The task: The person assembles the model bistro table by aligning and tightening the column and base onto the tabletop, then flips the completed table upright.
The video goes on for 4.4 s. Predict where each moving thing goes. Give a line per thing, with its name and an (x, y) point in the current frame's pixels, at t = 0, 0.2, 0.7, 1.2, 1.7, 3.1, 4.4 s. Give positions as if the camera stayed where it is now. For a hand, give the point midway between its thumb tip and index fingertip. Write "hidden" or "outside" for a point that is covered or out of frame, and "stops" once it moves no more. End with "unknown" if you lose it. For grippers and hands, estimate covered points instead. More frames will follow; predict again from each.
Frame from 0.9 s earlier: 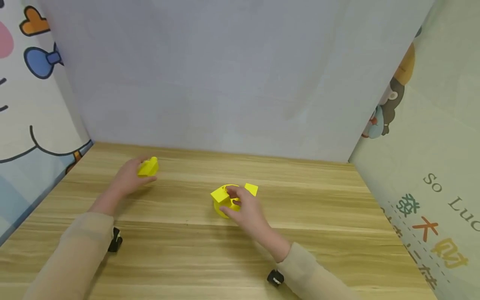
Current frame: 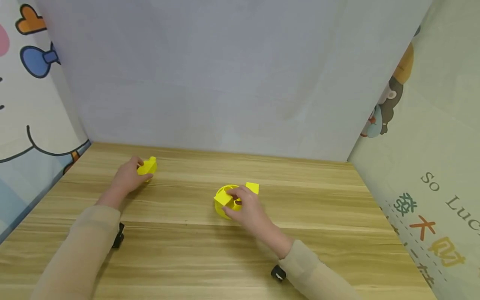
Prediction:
round yellow tabletop with attached legs: (229, 203) (232, 203) (235, 206) (239, 206) (238, 204) (238, 200) (239, 199)
yellow block-shaped table leg: (147, 167) (147, 167) (150, 169) (159, 165) (174, 169) (224, 187) (231, 185)
left hand: (150, 168) (149, 168) (151, 165) (159, 160) (175, 162) (227, 180) (233, 179)
right hand: (223, 198) (228, 200) (240, 205) (248, 202) (251, 196) (250, 189) (252, 187)

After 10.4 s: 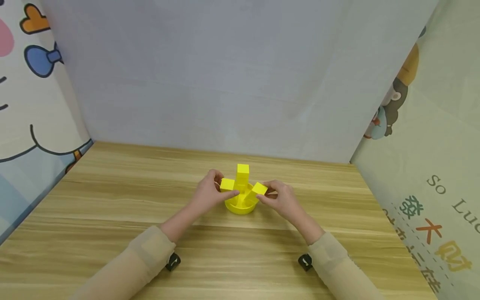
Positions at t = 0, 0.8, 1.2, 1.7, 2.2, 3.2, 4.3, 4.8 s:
yellow block-shaped table leg: (229, 188) (231, 187) (233, 186) (235, 185) (235, 185) (239, 192) (233, 194) (231, 192)
left hand: (228, 183) (229, 181) (230, 178) (232, 178) (234, 181) (240, 184) (234, 188) (233, 184)

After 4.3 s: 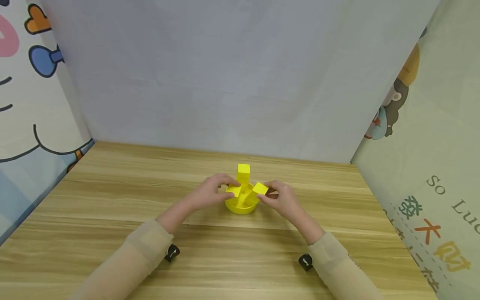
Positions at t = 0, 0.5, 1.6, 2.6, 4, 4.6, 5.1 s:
round yellow tabletop with attached legs: (241, 199) (241, 199) (242, 200) (241, 197) (252, 191) (249, 194) (243, 191)
yellow block-shaped table leg: (233, 194) (232, 192) (231, 192) (236, 179) (249, 164) (244, 165) hidden
left hand: (235, 188) (233, 184) (231, 187) (236, 174) (236, 185) (236, 192) (230, 191)

